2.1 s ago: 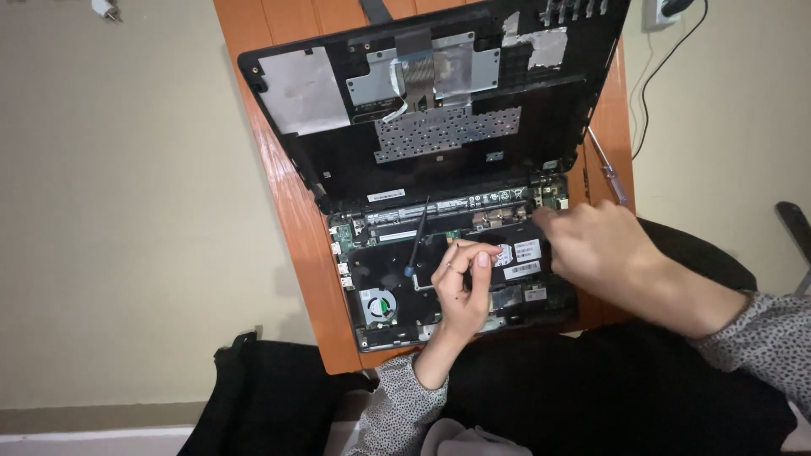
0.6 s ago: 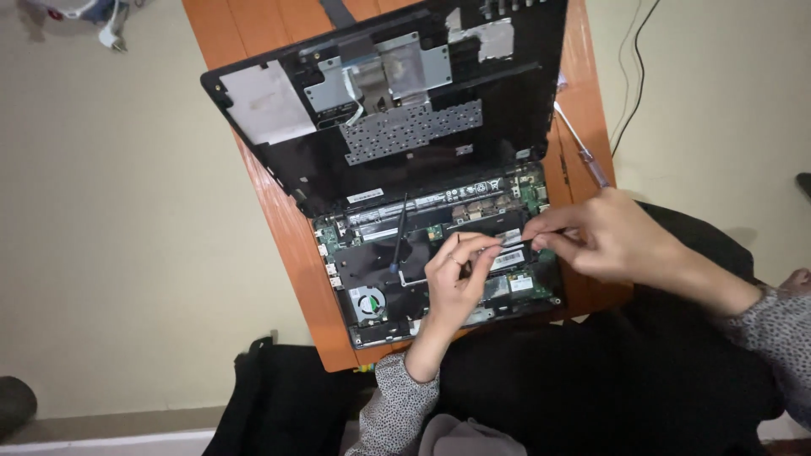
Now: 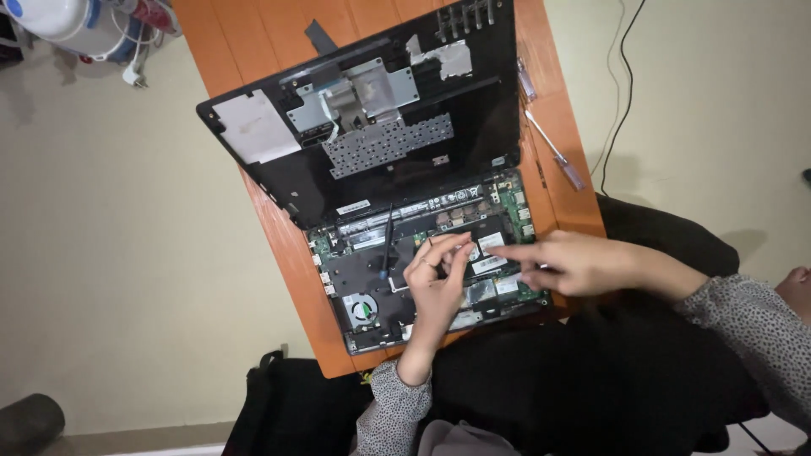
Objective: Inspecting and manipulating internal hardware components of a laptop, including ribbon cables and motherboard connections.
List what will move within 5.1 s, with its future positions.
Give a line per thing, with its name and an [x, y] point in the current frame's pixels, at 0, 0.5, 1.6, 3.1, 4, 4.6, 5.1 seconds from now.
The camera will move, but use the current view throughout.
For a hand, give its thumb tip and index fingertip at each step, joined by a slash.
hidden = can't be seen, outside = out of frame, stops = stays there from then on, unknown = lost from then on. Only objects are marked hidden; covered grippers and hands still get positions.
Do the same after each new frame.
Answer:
thin metal tweezers: [476, 246] [484, 248] hidden hidden [514, 217] [492, 229] [486, 234]
left hand: [471, 243]/[470, 235] [476, 233]/[477, 221] [478, 220]/[489, 188] [481, 219]/[497, 187] [481, 224]/[489, 192] [479, 229]/[475, 216] [478, 237]/[473, 220]
right hand: [532, 277]/[501, 256] [543, 281]/[495, 255] [559, 287]/[499, 260] [566, 291]/[505, 264] [516, 236]/[511, 229] [502, 232]/[498, 223] [495, 229]/[504, 225]

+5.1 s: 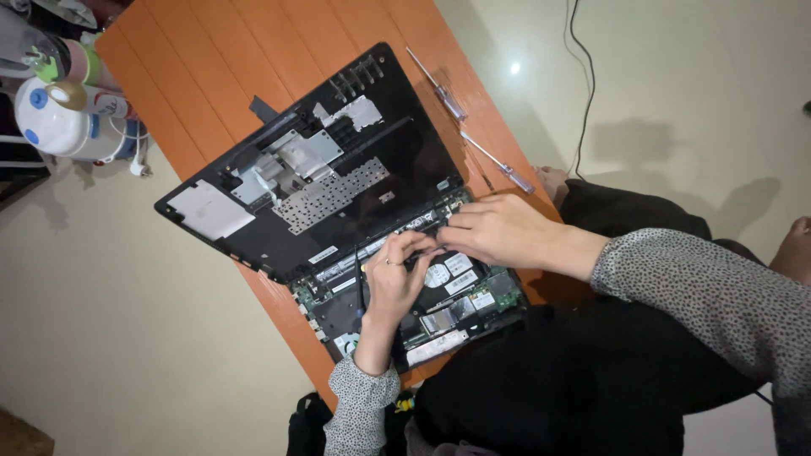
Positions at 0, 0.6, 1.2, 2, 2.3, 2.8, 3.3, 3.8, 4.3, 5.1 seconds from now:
thin metal tweezers: [438, 247] [438, 236] [417, 224] [408, 229] [389, 233] [383, 232] [382, 235] [383, 235] [381, 235] [378, 223]
left hand: [436, 251]/[423, 238] [446, 245]/[423, 220] [432, 234]/[413, 208] [407, 243]/[404, 248] [376, 240]/[387, 248] [361, 243]/[376, 253] [362, 246]/[377, 254] [363, 246]/[378, 254] [362, 245]/[378, 250] [361, 240]/[378, 245]
right hand: [443, 241]/[453, 236] [450, 248]/[453, 244] [443, 238]/[437, 230] [422, 221]/[424, 210] [441, 201]/[439, 187] [461, 206]/[458, 196] [454, 217]/[452, 216] [440, 215]/[446, 216] [440, 219]/[440, 220] [442, 217]/[451, 214]

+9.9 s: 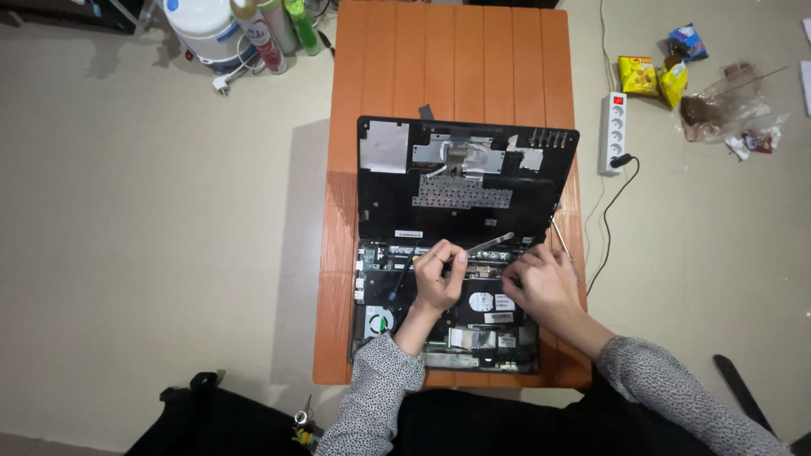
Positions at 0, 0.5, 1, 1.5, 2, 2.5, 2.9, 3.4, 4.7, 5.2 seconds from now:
thin metal tweezers: [482, 246] [481, 246] [495, 255] [500, 271] [500, 265] stops
left hand: [463, 251]/[465, 264] [462, 251]/[465, 263] [481, 258]/[480, 266] [494, 269]/[493, 272] [493, 266]/[494, 263] [485, 258]/[489, 258] [483, 257]/[486, 256] [480, 258]/[483, 259] [477, 267]/[485, 260] [478, 266]/[487, 260]
right hand: [505, 280]/[512, 278] [509, 282]/[516, 280] [514, 277]/[515, 238] [504, 279]/[499, 270] [513, 274]/[505, 266] [512, 271]/[505, 262] [507, 266]/[498, 260] [502, 269]/[495, 260] [532, 291]/[528, 289] [528, 290]/[525, 285]

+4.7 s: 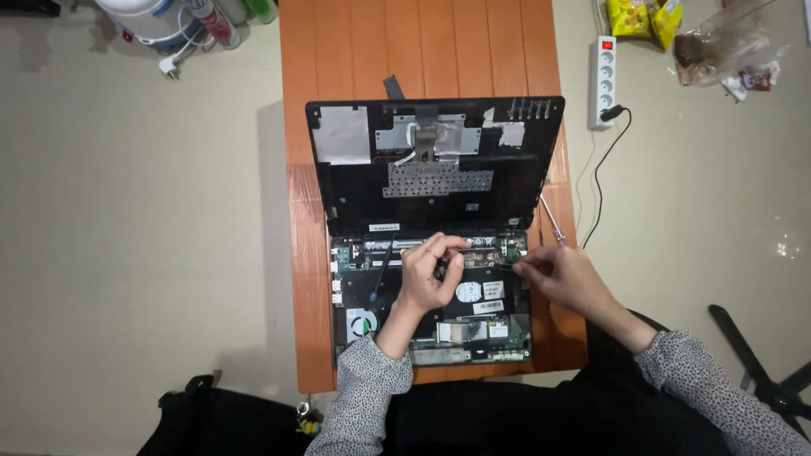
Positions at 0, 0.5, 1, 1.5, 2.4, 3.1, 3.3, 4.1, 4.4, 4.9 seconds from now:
thin metal tweezers: [482, 250] [479, 252] [481, 250] [479, 250] hidden [505, 265] stops
left hand: [461, 256]/[469, 247] [462, 255]/[471, 247] [461, 256]/[471, 251] [460, 257]/[471, 252] [460, 258]/[471, 254] [483, 264]/[487, 263] stops

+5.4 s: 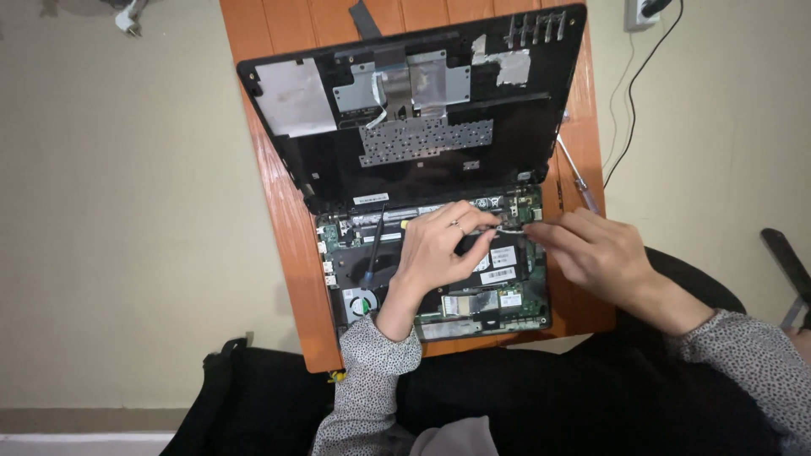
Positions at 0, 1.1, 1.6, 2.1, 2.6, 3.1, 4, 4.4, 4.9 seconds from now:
thin metal tweezers: [509, 231] [491, 229] [491, 229] [490, 228] [487, 227] [483, 231] [474, 231] [485, 224] [483, 229]
left hand: [491, 229]/[495, 224] [477, 225]/[480, 228] [478, 225]/[479, 230] [480, 225]/[481, 231] [476, 224]/[477, 228] [469, 224]/[480, 228] [468, 231]/[471, 233] [476, 232]/[482, 228] [478, 220]/[479, 223]
right hand: [543, 239]/[537, 230] [506, 231]/[491, 234] [510, 232]/[492, 238] [510, 229]/[499, 241] [504, 228]/[495, 240] [499, 232]/[487, 235] [482, 243]/[479, 230] [492, 233]/[491, 220] [517, 251]/[496, 240]

